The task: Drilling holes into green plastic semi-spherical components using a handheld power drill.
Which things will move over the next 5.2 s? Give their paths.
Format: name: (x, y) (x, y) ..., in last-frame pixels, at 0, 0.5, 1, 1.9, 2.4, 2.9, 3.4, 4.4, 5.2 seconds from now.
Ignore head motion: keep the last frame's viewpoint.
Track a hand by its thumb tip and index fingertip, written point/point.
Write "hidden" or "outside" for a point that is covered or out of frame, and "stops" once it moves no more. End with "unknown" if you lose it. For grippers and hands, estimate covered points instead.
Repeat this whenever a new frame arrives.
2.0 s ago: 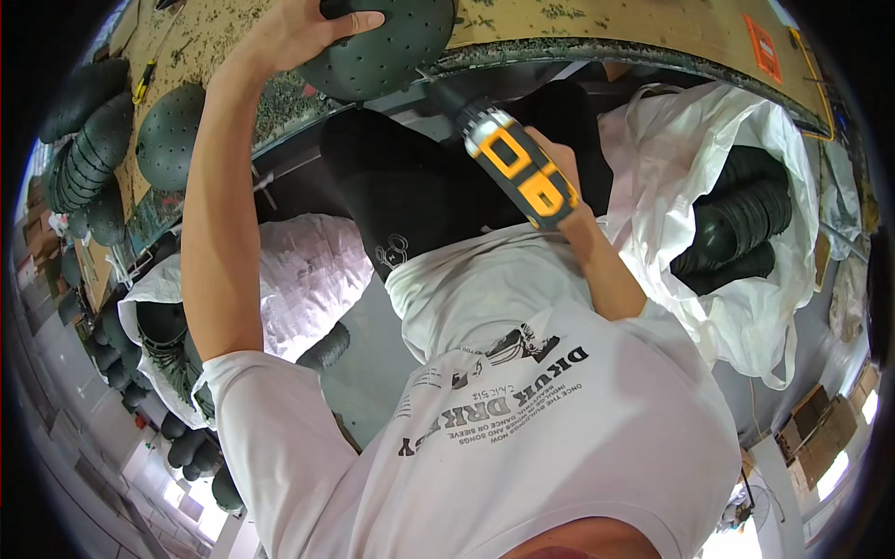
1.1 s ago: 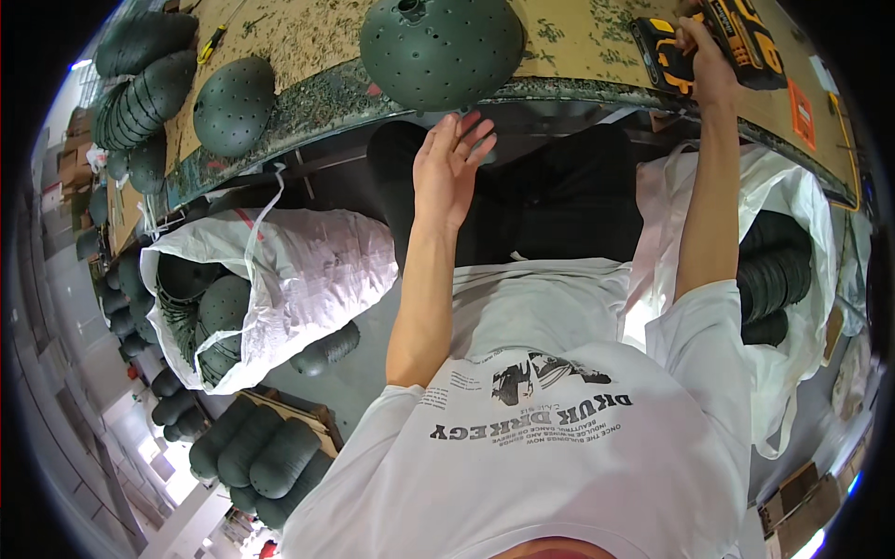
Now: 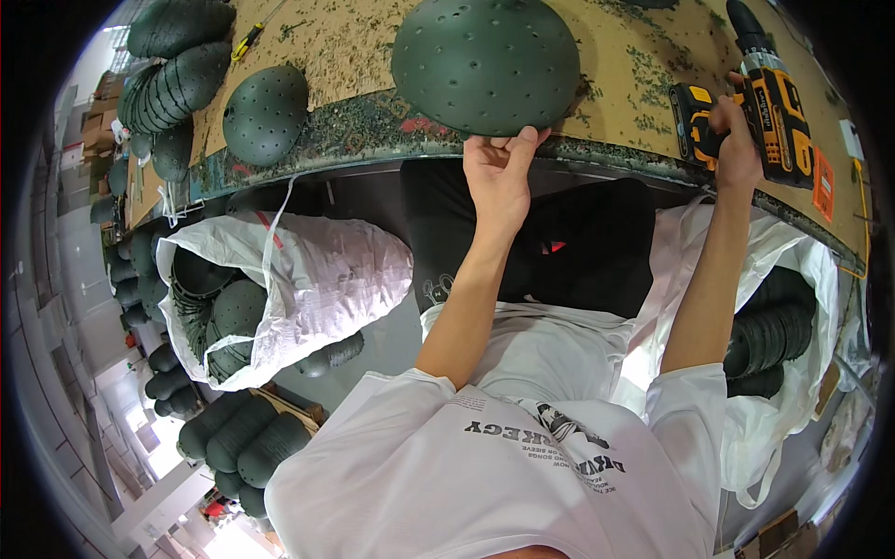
green perforated plastic dome: (485, 64) (492, 69) (494, 68) (479, 73) (490, 79) (473, 77) (472, 78) (489, 93) (510, 96)
yellow and black cordless drill: (764, 112) (765, 115) (764, 112) (761, 113) (765, 115) (764, 114) (763, 116) (768, 241) (569, 285)
left hand: (528, 127)/(517, 121) (544, 133)/(532, 127) (542, 135)/(532, 124) (449, 136)/(443, 115) (442, 144)/(444, 122) (394, 117)/(408, 100) (393, 120)/(408, 103) (500, 36)/outside (530, 41)/(511, 11)
right hand: (723, 96)/(725, 73) (722, 95)/(725, 73) (722, 95)/(725, 73) (719, 95)/(724, 74) (722, 95)/(726, 75) (720, 95)/(724, 75) (718, 95)/(723, 75) (705, 203)/(711, 177) (537, 303)/(550, 283)

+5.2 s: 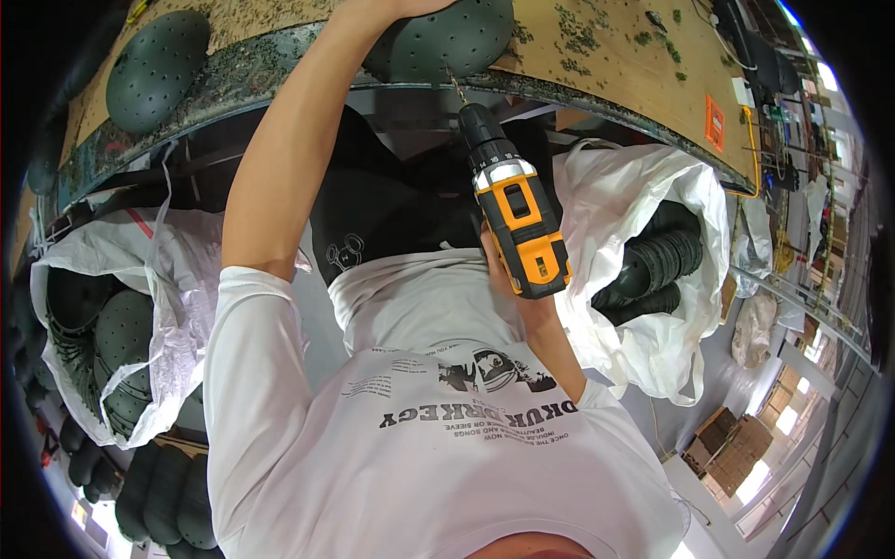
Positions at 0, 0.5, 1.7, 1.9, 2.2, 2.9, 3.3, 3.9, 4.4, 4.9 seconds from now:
yellow and black cordless drill: (513, 210) (510, 210) (497, 214) (497, 208) (481, 162) (474, 171) (509, 256) (537, 247) (544, 238) (532, 209)
right hand: (479, 234)/(493, 210) (479, 233)/(489, 212) (479, 230)/(493, 216) (482, 225)/(495, 213) (464, 199)/(486, 173) (462, 204)/(484, 174) (502, 253)/(508, 230) (522, 260)/(536, 224) (524, 248)/(536, 216) (509, 235)/(525, 193)

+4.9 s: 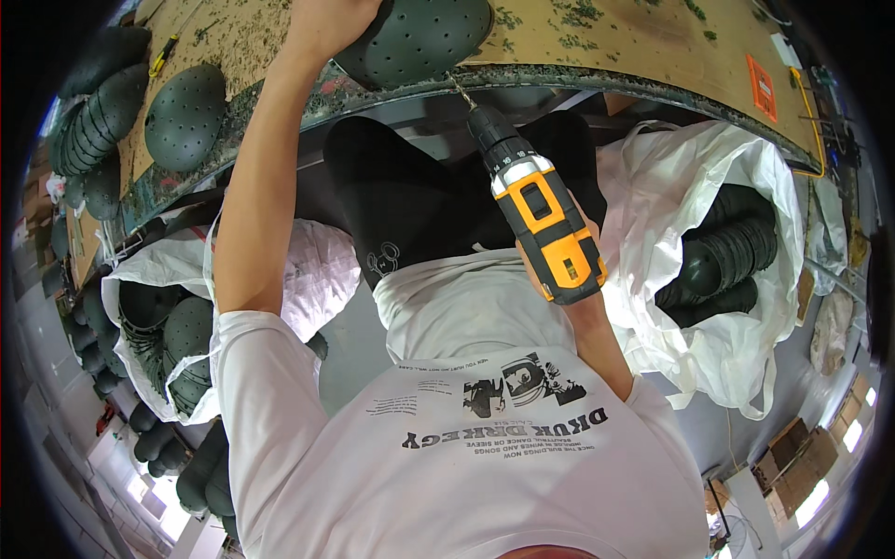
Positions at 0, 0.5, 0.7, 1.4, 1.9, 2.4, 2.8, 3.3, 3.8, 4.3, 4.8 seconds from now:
green perforated plastic dome: (413, 35) (417, 39) (419, 43) (399, 29) (406, 26) (410, 35) (410, 35) (429, 18) (424, 19) stops
yellow and black cordless drill: (537, 210) (531, 188) (533, 188) (565, 179) (554, 201) (551, 211) (522, 212) (488, 185) (489, 177) (548, 228) (554, 216)
left hand: outside outside outside outside outside outside outside outside outside (54, 334)/(70, 390) (199, 513)/(228, 535)
right hand: (513, 240)/(529, 193) (505, 217)/(517, 174) (508, 217)/(519, 178) (534, 201)/(535, 181) (464, 225)/(461, 203) (529, 225)/(526, 205) (501, 210)/(513, 198) (483, 213)/(507, 174) (475, 216)/(504, 175) (532, 251)/(543, 195) (527, 239)/(539, 204)

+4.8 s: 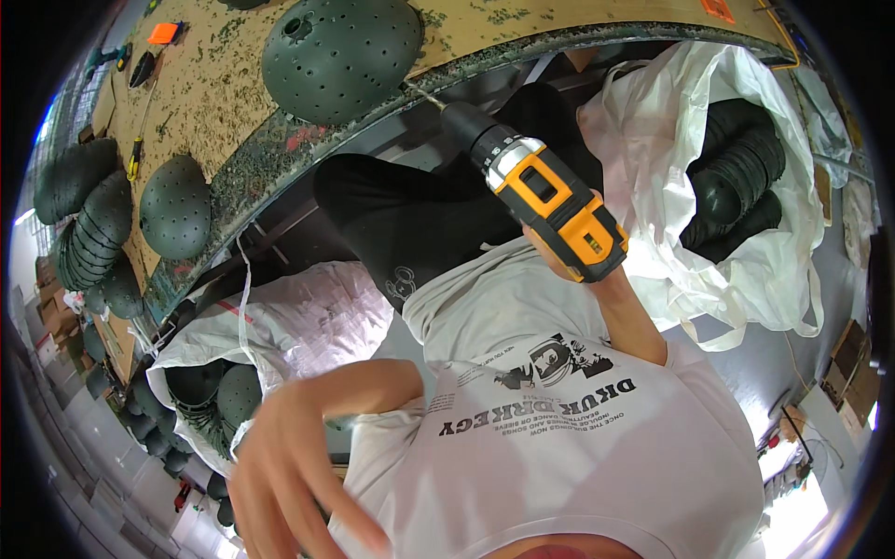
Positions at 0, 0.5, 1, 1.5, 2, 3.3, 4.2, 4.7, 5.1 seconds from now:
green perforated plastic dome: (341, 56) (341, 56) (322, 42) (306, 34) (316, 39) (319, 37) (329, 52) (326, 52) (345, 50)
yellow and black cordless drill: (545, 196) (557, 197) (568, 194) (576, 197) (574, 198) (575, 193) (479, 115) (471, 124) (502, 132)
left hand: (266, 551)/outside (331, 152)/(352, 127) (318, 106)/(316, 93) (287, 68)/(296, 49) (303, 65)/(302, 50) (282, 90)/(294, 67) (240, 115)/(255, 116) (253, 62)/(241, 78) (265, 73)/(252, 75)
right hand: (527, 226)/(526, 190) (526, 226)/(531, 197) (542, 226)/(541, 212) (547, 228)/(545, 215) (543, 231)/(543, 217) (543, 221)/(546, 207) (471, 161)/(471, 135) (467, 164)/(464, 116) (469, 177)/(462, 160)

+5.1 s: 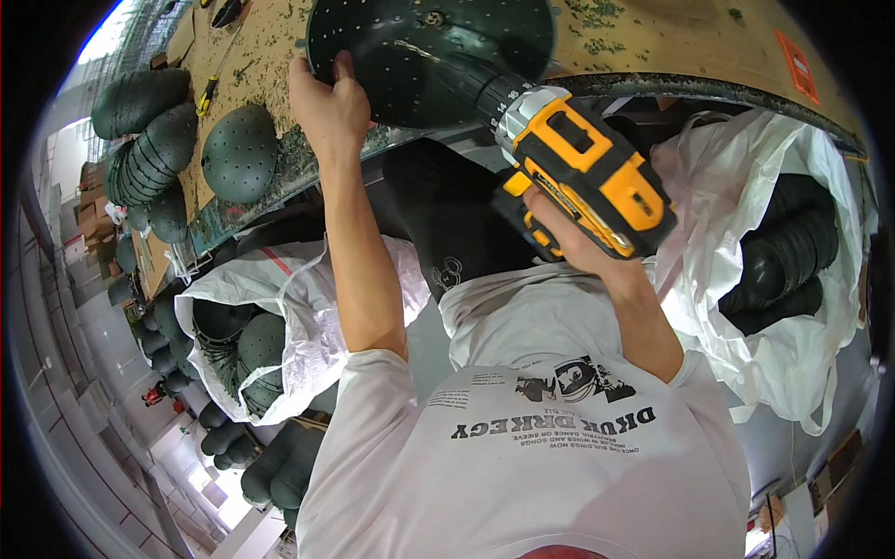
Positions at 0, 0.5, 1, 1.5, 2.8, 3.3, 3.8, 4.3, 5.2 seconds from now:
green perforated plastic dome: (431, 49) (469, 70) (473, 74) (468, 74) (495, 112) (396, 74) (407, 77) (449, 83) (475, 141)
yellow and black cordless drill: (571, 165) (565, 180) (567, 187) (562, 186) (539, 187) (651, 217) (713, 20) (720, 25) (699, 18)
left hand: (347, 53)/(334, 52) (371, 72)/(354, 61) (371, 76)/(357, 71) (372, 80)/(359, 74) (413, 105)/(389, 112) (326, 119)/(306, 112) (329, 119)/(320, 112) (367, 111)/(363, 103) (382, 122)/(385, 113)
right hand: (529, 202)/(526, 184) (507, 235)/(505, 234) (516, 236)/(507, 230) (511, 229)/(500, 203) (533, 204)/(523, 173) (617, 221)/(605, 167) (679, 11)/(689, 35) (680, 38)/(673, 22) (553, 196)/(594, 103)

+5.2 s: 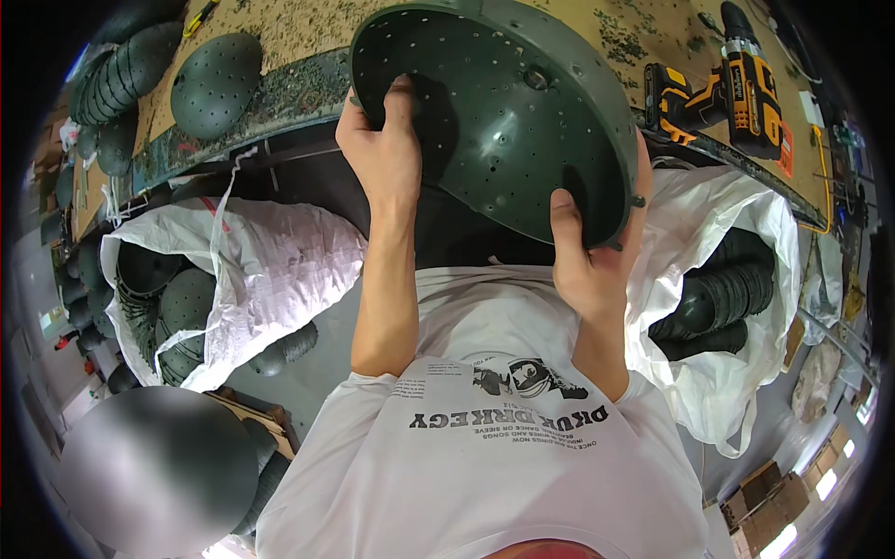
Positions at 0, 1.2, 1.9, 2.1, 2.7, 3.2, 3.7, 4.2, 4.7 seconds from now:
green perforated plastic dome: (496, 123) (525, 107) (547, 137) (550, 129) (494, 114) (491, 76) (479, 51) (470, 36) (451, 34)
yellow and black cordless drill: (736, 95) (736, 95) (736, 95) (736, 95) (736, 95) (736, 95) (736, 95) (741, 98) (754, 137)
left hand: (402, 78)/(404, 71) (415, 121)/(407, 101) (441, 140)/(428, 113) (431, 144)/(421, 113) (417, 151)/(412, 140) (446, 135)/(457, 94) (456, 92)/(457, 67) (427, 70)/(433, 54) (398, 72)/(412, 55)
right hand: (560, 194)/(621, 124) (484, 191)/(509, 182) (437, 135)/(458, 138) (434, 128)/(452, 132) (549, 223)/(531, 137) (583, 137)/(563, 112) (657, 178)/(640, 163) (695, 111)/(719, 98) (693, 108)/(702, 80)

